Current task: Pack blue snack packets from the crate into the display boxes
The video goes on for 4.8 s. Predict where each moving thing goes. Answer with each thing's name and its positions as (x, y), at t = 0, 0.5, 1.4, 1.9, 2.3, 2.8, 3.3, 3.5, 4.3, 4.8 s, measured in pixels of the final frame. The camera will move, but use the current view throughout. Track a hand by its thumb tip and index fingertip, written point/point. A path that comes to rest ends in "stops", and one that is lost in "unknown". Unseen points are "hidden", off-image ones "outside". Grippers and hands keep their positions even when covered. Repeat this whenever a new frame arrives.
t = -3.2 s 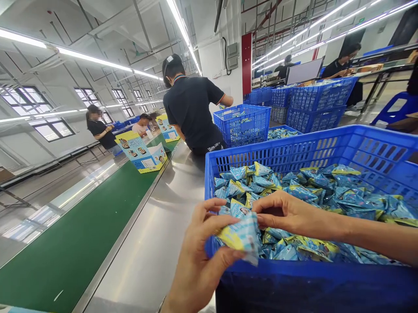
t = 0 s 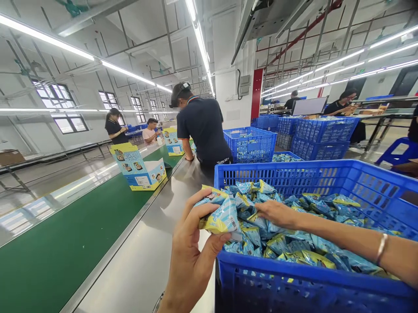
bunch of blue snack packets: (221, 215) (221, 212) (227, 218) (213, 204) (203, 196) hidden hidden hidden hidden hidden
bunch of blue snack packets: hidden hidden hidden hidden hidden hidden (257, 235) (252, 236) (230, 238) (232, 233)
left hand: (228, 229)/(222, 209) (227, 226)/(222, 206) (230, 232)/(227, 211) (220, 217)/(216, 202) (204, 195)/(200, 192) (151, 162)/(145, 156) (254, 239)/(252, 227) (244, 231)/(246, 239) (211, 218)/(215, 232) (219, 215)/(214, 237)
right hand: (255, 212)/(263, 216) (255, 211)/(273, 216) (263, 234)/(275, 239) (265, 239)/(276, 245) (265, 240)/(273, 246) (267, 248)/(276, 255) (259, 216)/(257, 222) (254, 220)/(254, 224) (276, 251)/(266, 251) (257, 225)/(266, 227)

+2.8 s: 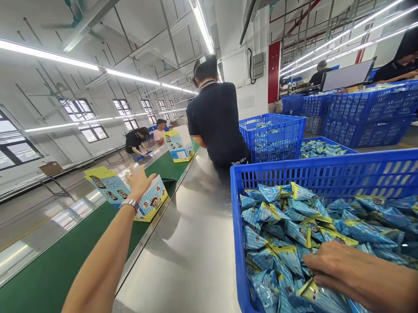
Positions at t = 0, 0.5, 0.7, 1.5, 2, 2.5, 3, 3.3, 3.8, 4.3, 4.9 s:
bunch of blue snack packets: hidden (301, 276) (292, 276) (263, 301) (264, 287) outside (313, 301) (304, 297) (261, 276) (249, 272) (226, 268)
left hand: (158, 169)/(152, 163) (297, 281)/(291, 260) (278, 266)/(283, 279) (230, 266)/(237, 282) (242, 258)/(237, 286) (279, 275)/(274, 296) (313, 300)/(305, 304) (288, 272)/(285, 292) (241, 251)/(246, 266) (230, 252)/(238, 271) (208, 245)/(218, 253)
right hand: (310, 279)/(326, 290) (302, 249)/(298, 254) (294, 254)/(293, 255) (336, 305)/(313, 288) (298, 259)/(311, 256) (294, 256)/(306, 256) (304, 268)/(306, 263) (301, 233)/(293, 238) (313, 239)/(290, 220) (300, 231)/(292, 224) (300, 207)/(310, 215)

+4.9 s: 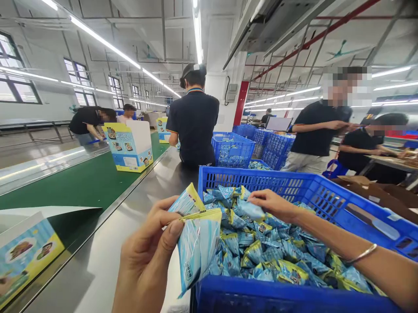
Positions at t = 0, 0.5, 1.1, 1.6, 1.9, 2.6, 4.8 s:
bunch of blue snack packets: (195, 237) (203, 238) (202, 239) (212, 242) (217, 244) (232, 257) (225, 248)
left hand: (183, 217)/(187, 228) (189, 217)/(190, 235) (190, 219)/(191, 234) (200, 219)/(200, 240) (205, 224)/(205, 247) (223, 243)/(217, 260) (214, 238)/(213, 251)
right hand: (244, 202)/(248, 210) (229, 228)/(234, 232) (236, 208)/(243, 216) (238, 228)/(248, 234) (240, 246)/(248, 254) (251, 258)/(254, 263) (249, 255)/(252, 257)

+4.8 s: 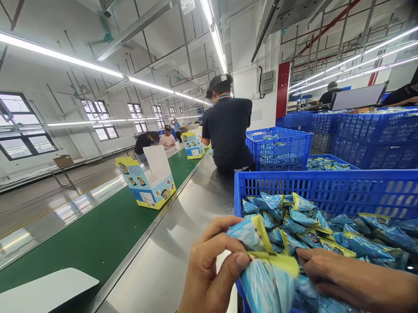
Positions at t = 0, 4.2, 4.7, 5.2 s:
right hand: (319, 288)/(323, 292) (317, 285)/(345, 303) (314, 286)/(338, 306) (316, 255)/(305, 258)

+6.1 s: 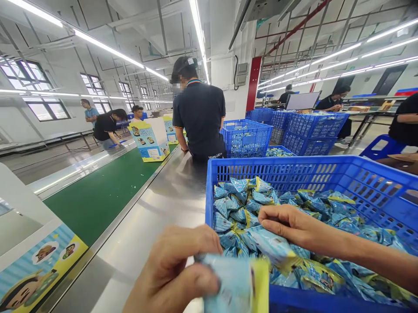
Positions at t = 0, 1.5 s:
bunch of blue snack packets: (235, 283) (268, 258)
left hand: (214, 247)/(216, 257) (265, 241)/(265, 257)
right hand: (257, 221)/(275, 233) (266, 220)/(268, 228)

